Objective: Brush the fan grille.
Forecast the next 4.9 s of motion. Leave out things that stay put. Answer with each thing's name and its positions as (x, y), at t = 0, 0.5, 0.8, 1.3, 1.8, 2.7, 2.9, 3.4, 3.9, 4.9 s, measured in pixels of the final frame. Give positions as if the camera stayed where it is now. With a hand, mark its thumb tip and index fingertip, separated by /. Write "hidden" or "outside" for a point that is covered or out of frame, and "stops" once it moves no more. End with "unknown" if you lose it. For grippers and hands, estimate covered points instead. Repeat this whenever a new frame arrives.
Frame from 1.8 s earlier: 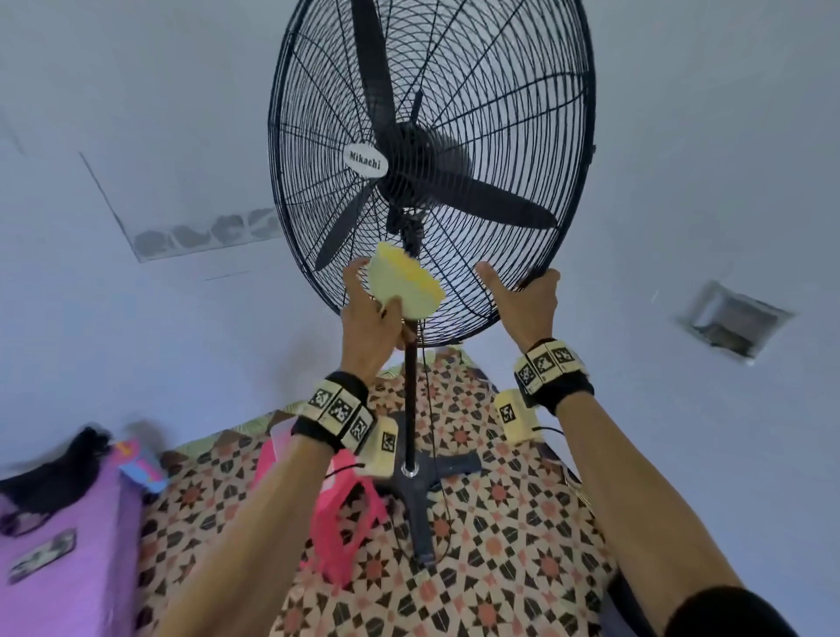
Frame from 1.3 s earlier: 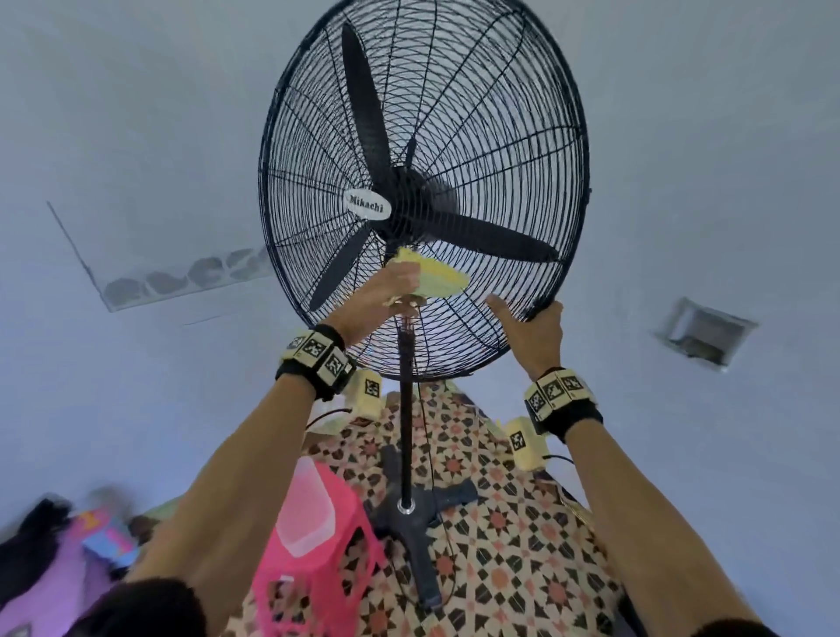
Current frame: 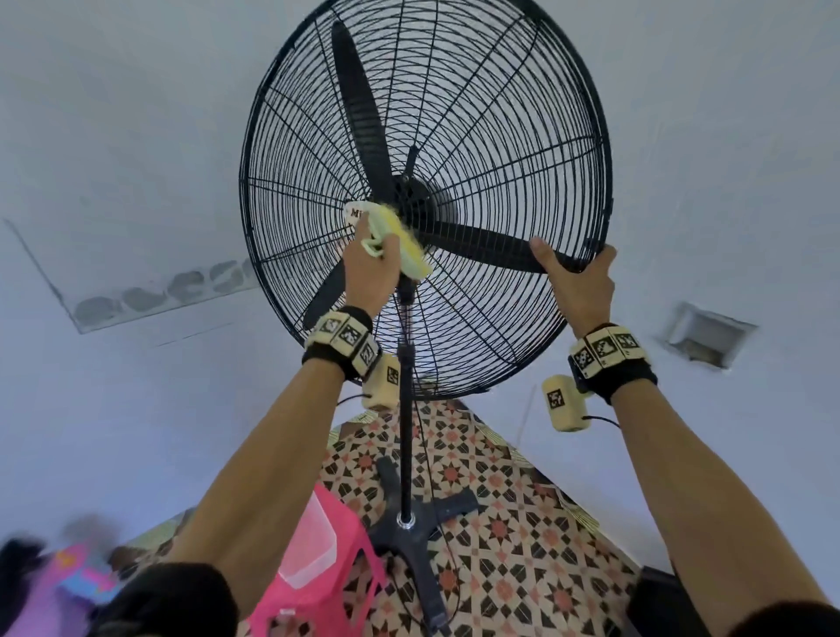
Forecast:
yellow scrub brush: (395, 243) (414, 270) (433, 292) (430, 297) (442, 317) (502, 379) (499, 376) (482, 379) (513, 380) (413, 250)
black pedestal fan: (420, 205) (422, 207) (423, 208) (423, 213) (425, 214) (439, 220) (443, 222) (442, 221) (442, 224) (428, 207)
left hand: (390, 239)/(385, 224) (391, 250)/(389, 233) (411, 274)/(414, 259) (416, 293)/(402, 268) (443, 318)/(418, 290) (544, 408)/(526, 407) (536, 399)/(524, 403) (521, 401)/(517, 410) (524, 392)/(510, 399) (397, 250)/(390, 253)
right hand: (540, 240)/(599, 242) (540, 241)/(596, 247) (543, 243)/(597, 248) (539, 245)/(588, 251) (533, 253)/(585, 252) (529, 267)/(581, 250) stops

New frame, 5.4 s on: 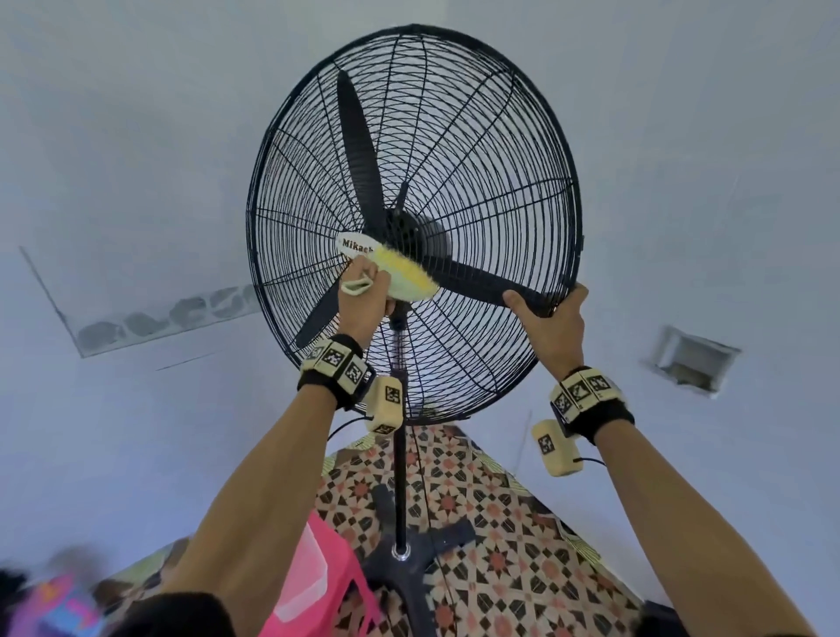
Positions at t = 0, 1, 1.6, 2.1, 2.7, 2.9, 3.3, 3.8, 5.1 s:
yellow scrub brush: (399, 274) (417, 262) (416, 307) (420, 300) (449, 299) (436, 331) (428, 339) (442, 356) (462, 362)
left hand: (383, 280)/(374, 283) (405, 267)/(393, 270) (401, 302)/(392, 304) (410, 296)/(398, 298) (433, 306)/(421, 307) (421, 318)/(411, 320) (415, 335)/(407, 337) (434, 350)/(426, 359) (452, 364)/(442, 369)
right hand: (510, 293)/(557, 283) (506, 295)/(554, 286) (511, 294)/(557, 286) (509, 294)/(555, 285) (508, 294)/(553, 284) (508, 293)/(555, 283) (509, 295)/(555, 285) (523, 286)/(552, 281) (551, 288)/(549, 283)

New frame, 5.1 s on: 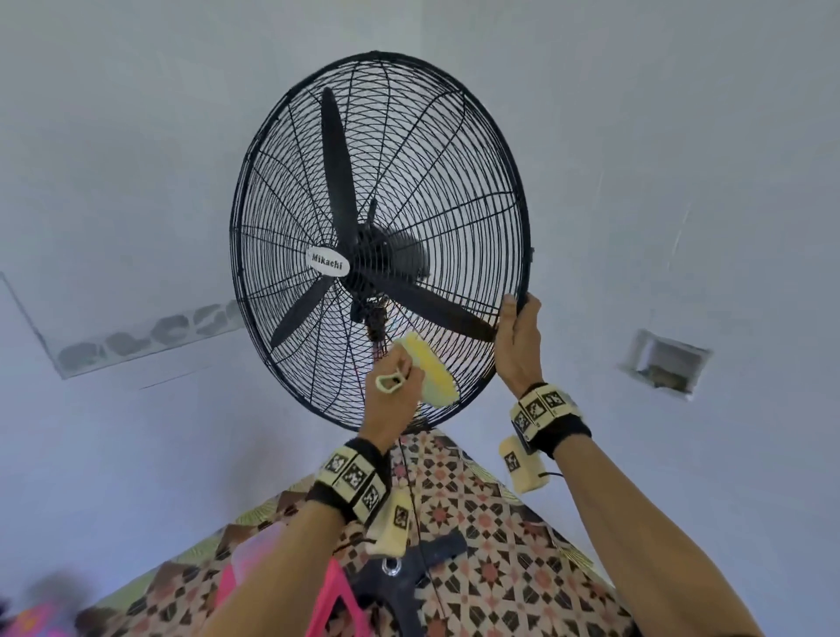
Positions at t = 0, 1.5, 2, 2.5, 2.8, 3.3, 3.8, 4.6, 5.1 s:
yellow scrub brush: (427, 372) (420, 404) (428, 395) (422, 394) (350, 309) (329, 270) (341, 267) (348, 274) (382, 290)
left hand: (417, 374)/(407, 379) (431, 420)/(430, 431) (436, 408)/(438, 420) (411, 390)/(405, 405) (324, 300)/(327, 306) (301, 262)/(314, 270) (310, 250)/(327, 261) (318, 258)/(329, 264) (355, 272)/(363, 280)
right hand: (509, 297)/(511, 293) (494, 297)/(490, 318) (487, 295)/(488, 318) (493, 294)/(489, 319) (488, 281)/(493, 295) (488, 282)/(501, 290) (490, 283)/(502, 294) stops

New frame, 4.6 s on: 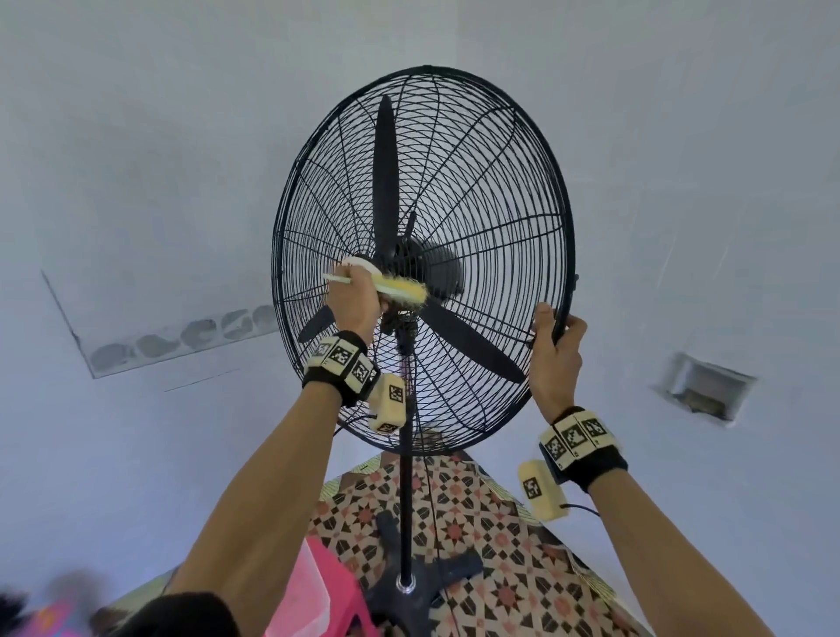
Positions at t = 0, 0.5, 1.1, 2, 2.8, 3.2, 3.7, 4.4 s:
yellow scrub brush: (391, 288) (427, 306) (409, 306) (475, 331) (483, 411) (490, 346) (513, 337) (473, 308)
black pedestal fan: (417, 267) (419, 267) (422, 268) (425, 269) (437, 275) (454, 277) (447, 272) (436, 270)
left hand: (361, 271)/(372, 277) (399, 287)/(408, 295) (382, 290)/(392, 300) (442, 307)/(446, 319) (537, 363)/(490, 348) (491, 283)/(472, 327) (498, 336)/(490, 323) (450, 317)/(461, 307)
right hand: (548, 308)/(555, 318) (548, 304)/(555, 318) (545, 309)/(553, 325) (535, 313)/(546, 328) (532, 313)/(540, 322) (518, 338)/(542, 304) (539, 367)/(550, 322) (565, 322)/(555, 300)

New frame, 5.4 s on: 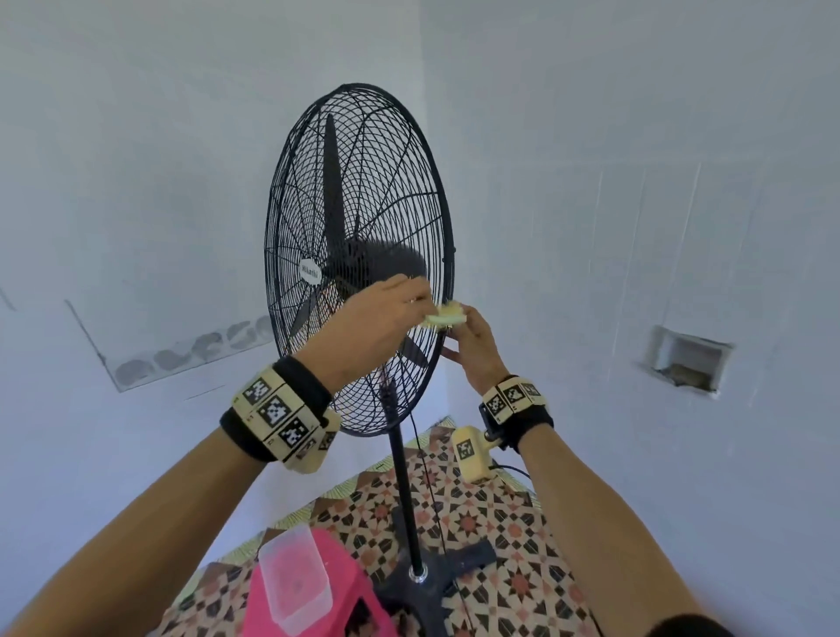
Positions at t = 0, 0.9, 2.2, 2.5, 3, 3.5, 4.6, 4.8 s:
yellow scrub brush: (444, 315) (386, 303) (343, 267) (346, 255) (356, 277) (361, 261) (377, 250) (373, 253)
left hand: (402, 324)/(427, 314) (362, 311)/(372, 302) (323, 289)/(336, 274) (318, 276)/(332, 260) (328, 286)/(344, 274) (331, 267)/(343, 250) (358, 265)/(368, 245) (354, 268)/(360, 245)
right hand: (453, 312)/(443, 312) (489, 303)/(476, 312) (426, 277)/(468, 236) (431, 281)/(474, 237) (433, 281)/(478, 236) (451, 255)/(503, 257) (449, 263)/(497, 263) (449, 262)/(497, 262)

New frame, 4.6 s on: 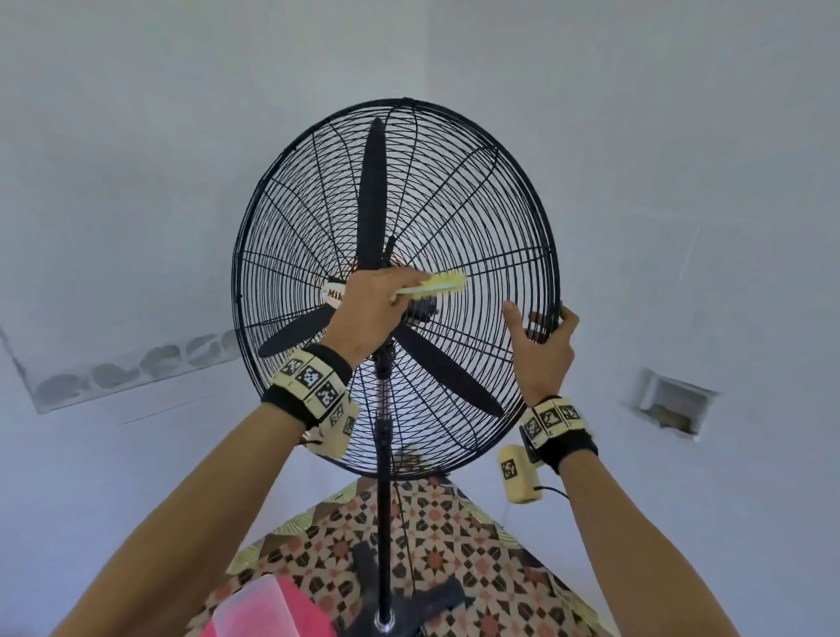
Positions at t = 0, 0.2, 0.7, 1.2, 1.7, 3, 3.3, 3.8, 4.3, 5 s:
yellow scrub brush: (434, 284) (429, 286) (414, 286) (427, 301) (447, 300) (438, 334) (459, 259) (465, 274) (483, 296) (496, 256)
left hand: (411, 298)/(425, 277) (405, 300)/(415, 276) (391, 303)/(403, 278) (403, 315)/(415, 296) (426, 318)/(441, 301) (410, 346)/(436, 329) (438, 280)/(456, 261) (450, 291)/(462, 273) (463, 307)/(475, 293) (475, 265)/(483, 253)
right hand: (511, 304)/(551, 307) (510, 304)/(550, 306) (509, 303)/(549, 306) (513, 306)/(552, 308) (515, 306)/(554, 308) (509, 306)/(549, 309) (509, 309)/(549, 308) (553, 309)/(541, 308) stops

